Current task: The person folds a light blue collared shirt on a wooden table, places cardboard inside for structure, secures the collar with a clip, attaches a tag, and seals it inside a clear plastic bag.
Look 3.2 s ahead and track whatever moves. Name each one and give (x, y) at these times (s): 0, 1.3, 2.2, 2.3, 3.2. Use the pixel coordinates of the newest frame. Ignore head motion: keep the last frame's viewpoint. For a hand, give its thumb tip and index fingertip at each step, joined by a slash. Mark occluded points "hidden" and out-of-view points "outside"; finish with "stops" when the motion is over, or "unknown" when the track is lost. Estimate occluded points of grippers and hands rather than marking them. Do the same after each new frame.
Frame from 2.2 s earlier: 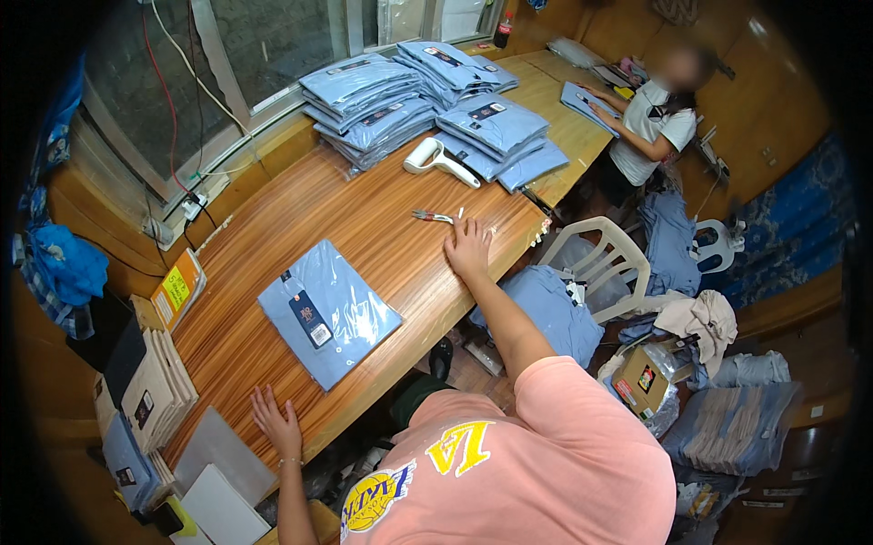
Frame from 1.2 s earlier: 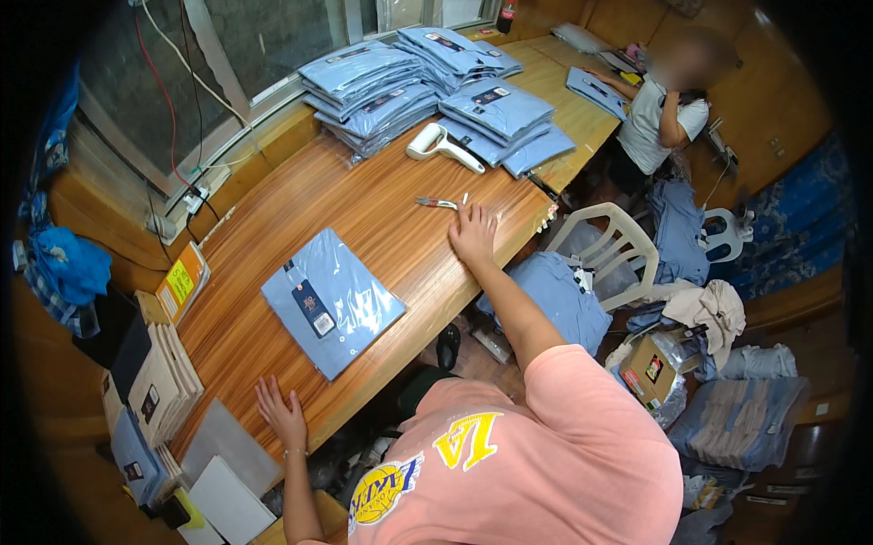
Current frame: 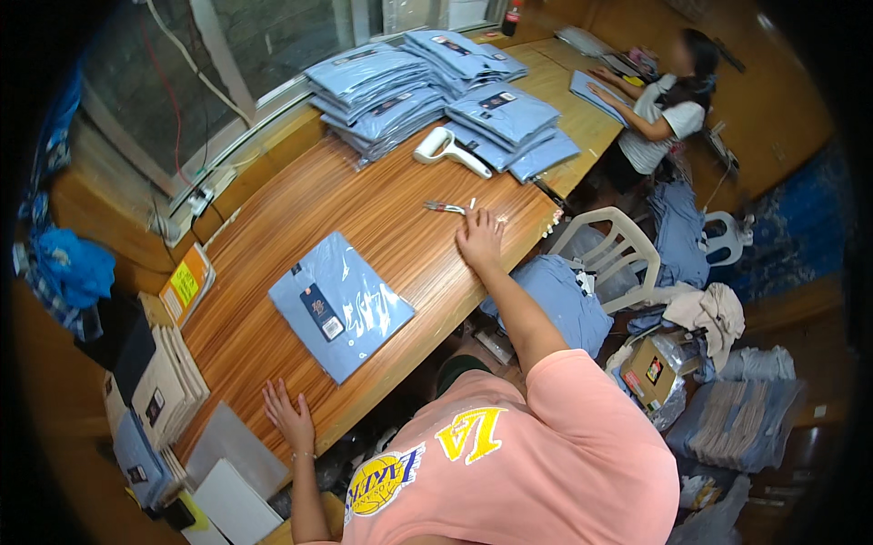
light blue folded shirt in clear plastic bag: (340, 305) (340, 305) (343, 304) (343, 305) (353, 292)
left hand: (300, 397)/(279, 380) (305, 385)/(283, 376) (376, 312)/(343, 309) (377, 312)/(343, 309) (259, 375)/(243, 384)
right hand: (462, 229)/(471, 207) (466, 226)/(478, 201) (318, 305)/(299, 289) (318, 306)/(299, 289) (328, 290)/(308, 270)

